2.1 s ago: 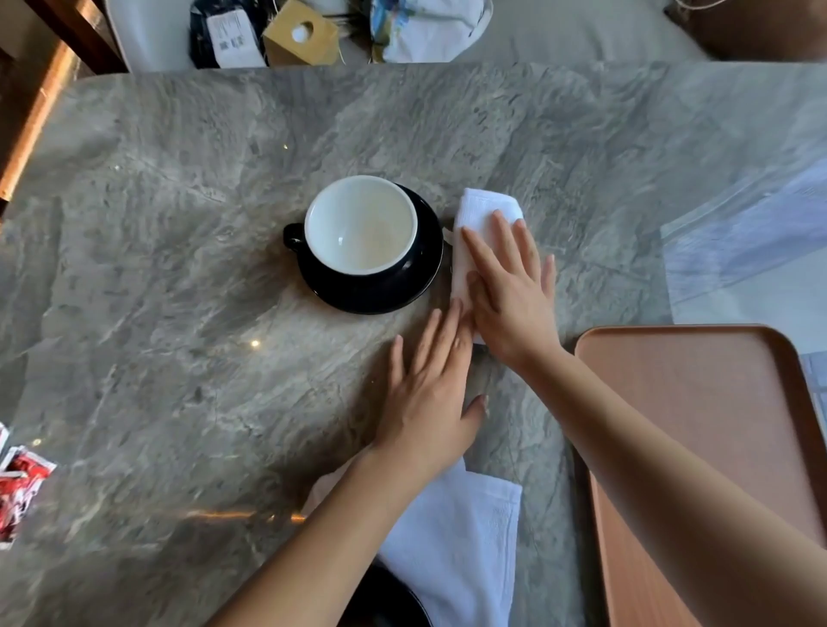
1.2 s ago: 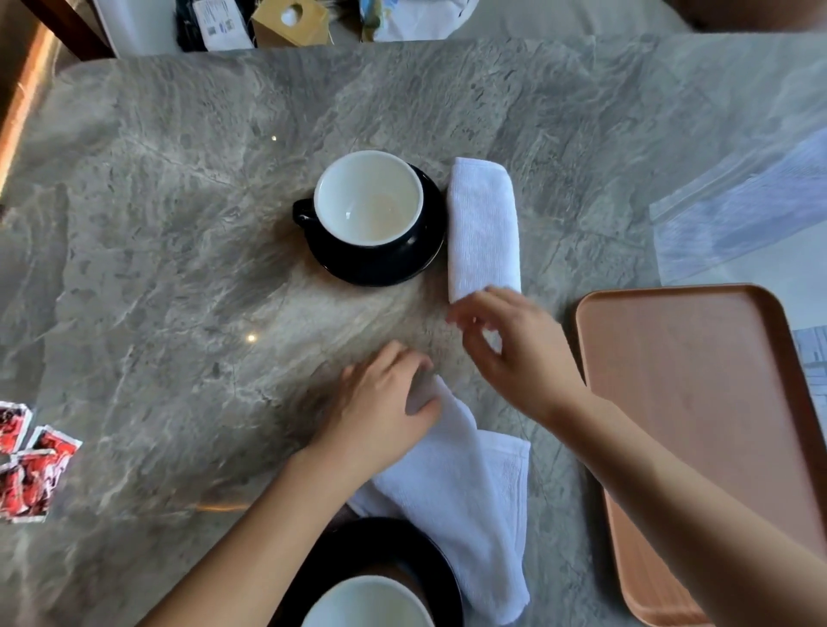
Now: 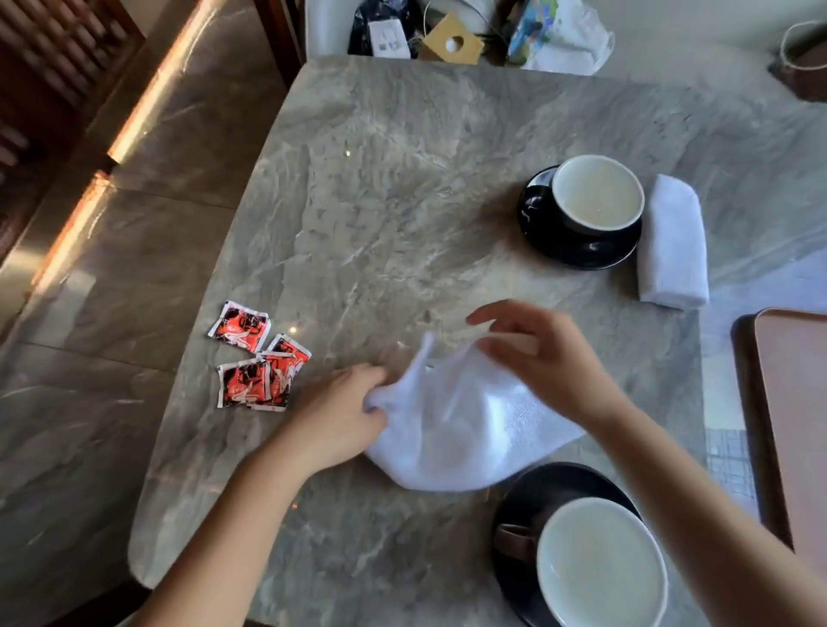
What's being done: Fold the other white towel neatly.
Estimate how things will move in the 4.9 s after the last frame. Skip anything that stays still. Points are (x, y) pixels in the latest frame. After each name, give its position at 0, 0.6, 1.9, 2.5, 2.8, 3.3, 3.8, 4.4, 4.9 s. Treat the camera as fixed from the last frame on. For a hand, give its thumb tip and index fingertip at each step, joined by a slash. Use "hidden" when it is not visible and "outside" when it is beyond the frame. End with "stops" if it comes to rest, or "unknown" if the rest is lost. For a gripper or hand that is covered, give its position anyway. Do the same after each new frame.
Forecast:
white towel: (459, 420) (451, 394) (409, 335) (401, 322) (403, 317) (409, 320) (412, 320) (417, 319) (413, 307)
left hand: (380, 404)/(375, 408) (369, 332)/(376, 334) (300, 354)/(316, 349) (280, 316)/(281, 311) (374, 336)/(365, 288) (387, 356)/(372, 301) (390, 351)/(374, 301) (391, 416)/(385, 371) (420, 470)/(424, 407)
right hand: (480, 341)/(465, 325) (518, 334)/(519, 336) (528, 317)/(521, 325) (472, 247)/(467, 243) (396, 321)/(384, 280) (428, 329)/(419, 282) (464, 314)/(452, 271) (438, 280)/(447, 241) (397, 281)/(392, 233)

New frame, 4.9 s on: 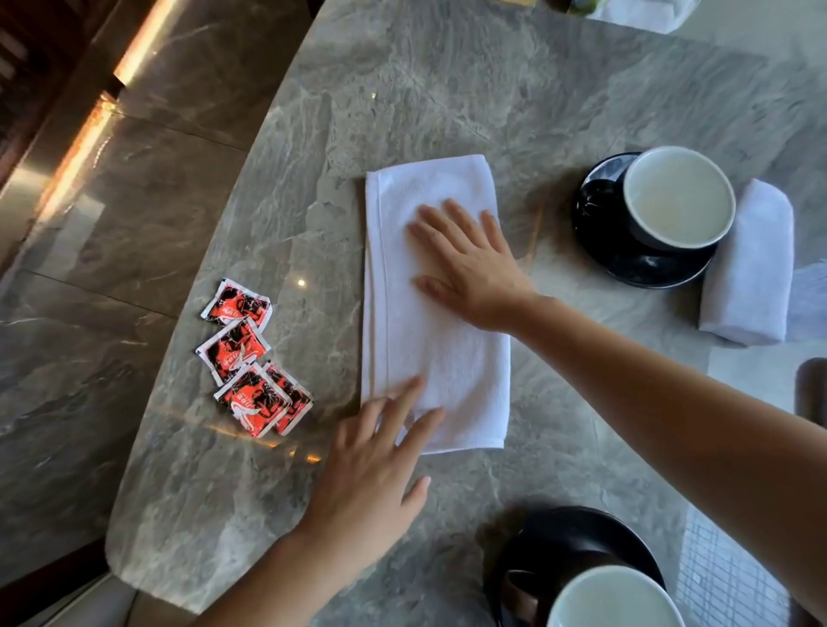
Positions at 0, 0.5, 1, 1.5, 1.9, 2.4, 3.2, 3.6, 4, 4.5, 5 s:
white towel: (435, 310) (437, 308) (438, 312) (437, 313) (440, 311) (439, 306) (470, 377) (457, 354) (454, 351) stops
left hand: (423, 495)/(435, 424) (398, 445)/(396, 443) (373, 449)/(386, 447) (399, 428)/(402, 432) (386, 448)/(405, 443) (405, 458)/(406, 422) (419, 379)/(436, 382) (387, 312)/(386, 334) (375, 308)/(364, 315) (444, 383)/(412, 304) (451, 383)/(403, 307)
right hand: (419, 275)/(420, 217) (488, 482)/(487, 437) (509, 460)/(489, 433) (501, 431)/(502, 434) (512, 444)/(505, 438) (520, 409)/(516, 403) (529, 323)/(525, 334) (500, 273)/(496, 260) (483, 265)/(481, 247) (442, 345)/(426, 299) (468, 344)/(480, 273)

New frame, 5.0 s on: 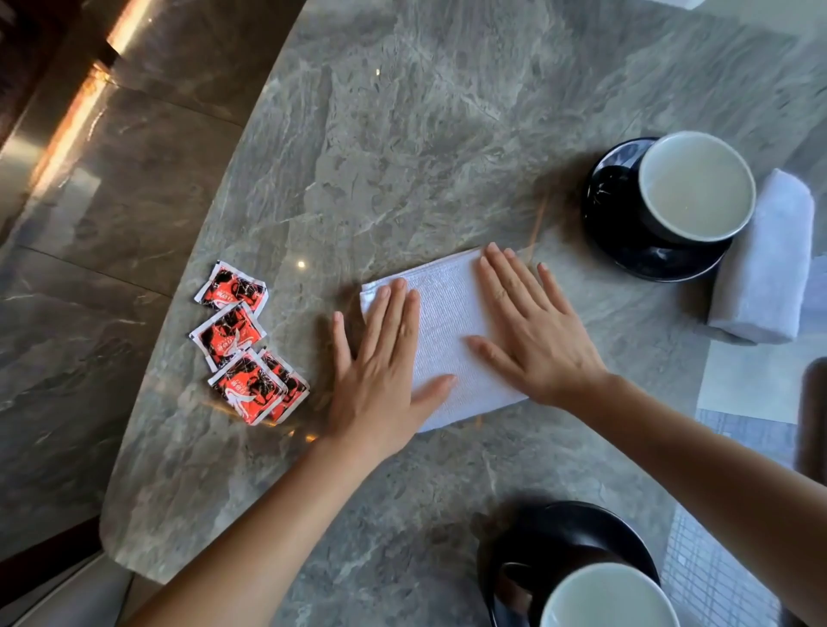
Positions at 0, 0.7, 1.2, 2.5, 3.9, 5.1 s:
white towel: (452, 336) (457, 341) (457, 340) (498, 383) (497, 360) (500, 373)
left hand: (451, 374)/(404, 295) (444, 433)/(438, 383) (455, 444)/(439, 376) (466, 414)/(467, 422) (481, 444)/(509, 387) (451, 354)/(440, 333)
right hand: (470, 334)/(484, 261) (546, 391)/(534, 355) (560, 350)/(550, 344) (491, 281)/(494, 272) (467, 266)/(481, 218) (555, 370)/(542, 354)

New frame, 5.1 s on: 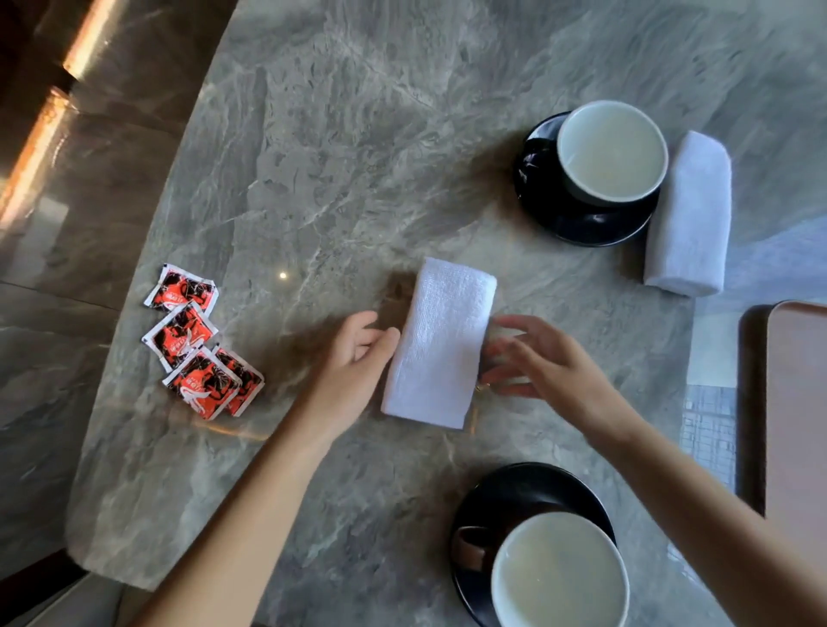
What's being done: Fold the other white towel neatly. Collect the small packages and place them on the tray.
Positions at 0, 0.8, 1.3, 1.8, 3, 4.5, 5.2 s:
white towel: (439, 343) (653, 399) (738, 574) (714, 578) (689, 587) hidden hidden
small red and black packet: (202, 383) (202, 383) (202, 383) (202, 383) (202, 383) (214, 386) (136, 399)
left hand: (396, 331)/(389, 315) (625, 319)/(582, 287) (683, 470)/(660, 446) (672, 478)/(667, 448) (659, 454)/(696, 382) (208, 398)/(176, 385) (113, 373)/(110, 368)
right hand: (499, 338)/(489, 325) (621, 376)/(617, 329) (700, 559)/(730, 475) (643, 606)/(725, 495) (678, 514)/(706, 425) (243, 397)/(218, 330) (254, 367)/(238, 364)

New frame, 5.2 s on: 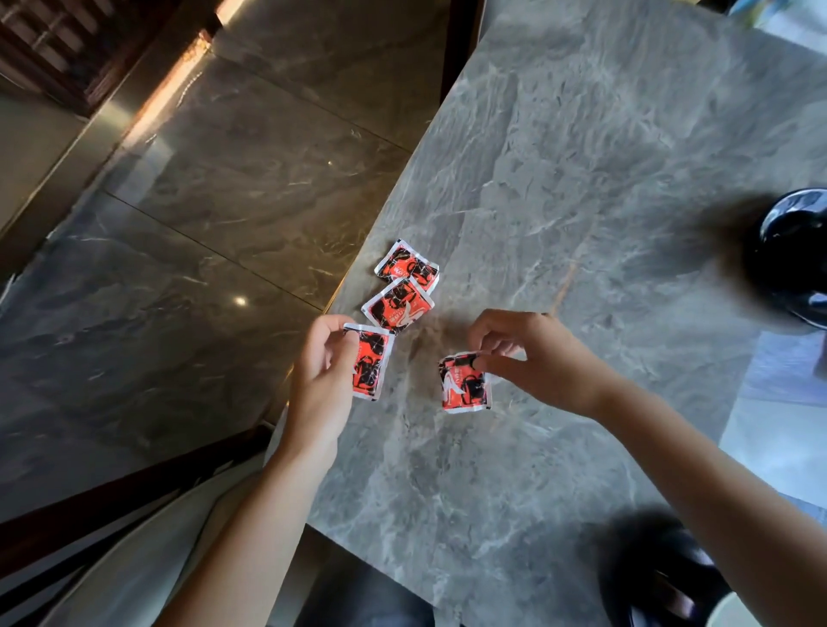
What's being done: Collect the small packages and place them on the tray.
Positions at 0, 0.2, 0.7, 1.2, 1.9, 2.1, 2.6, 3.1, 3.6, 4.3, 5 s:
small red and black packet: (407, 266) (407, 266) (407, 266) (407, 266) (407, 266) (407, 266) (408, 276) (413, 321) (387, 338) (409, 349) (481, 349)
small red and black packet: (398, 305) (398, 305) (395, 307) (427, 320) (384, 349) (379, 348) (375, 352) (374, 339) hidden hidden hidden
small red and black packet: (368, 361) (387, 369) hidden hidden hidden hidden hidden hidden hidden hidden hidden
small red and black packet: (464, 383) (421, 383) (371, 370) (353, 354) hidden hidden hidden hidden hidden hidden hidden
left hand: (351, 331)/(360, 327) (375, 341)/(387, 334) (360, 347)/(371, 338) (345, 343)/(351, 323) (353, 323)/(373, 310) (365, 336)/(373, 309) (360, 325)/(370, 312) (333, 292)/(386, 292) (392, 314)/(391, 293) (420, 332)/(425, 318) (479, 334)/(505, 320)
right hand: (475, 360)/(474, 355) (432, 365)/(438, 355) (395, 303)/(385, 267) (436, 298)/(433, 300) (401, 333)/(401, 343) (391, 333)/(396, 342) (420, 278)/(389, 240) (413, 309)/(407, 291) (383, 396)/(365, 274) (429, 307)/(435, 249) (530, 297)/(512, 286)

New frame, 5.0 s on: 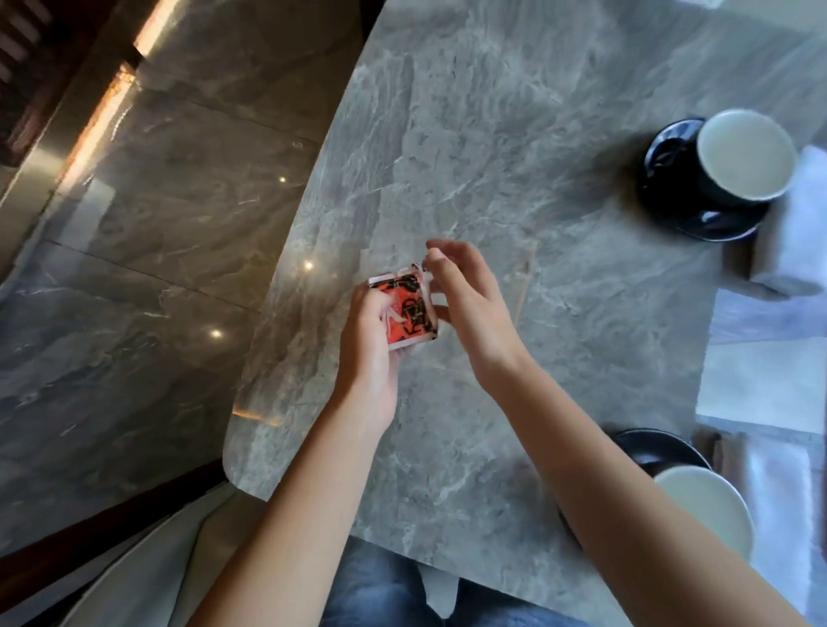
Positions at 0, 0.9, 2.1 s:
small red and black packet: (404, 308) outside outside
left hand: (397, 293)/(421, 277) outside outside
right hand: (431, 248)/(420, 244) outside outside

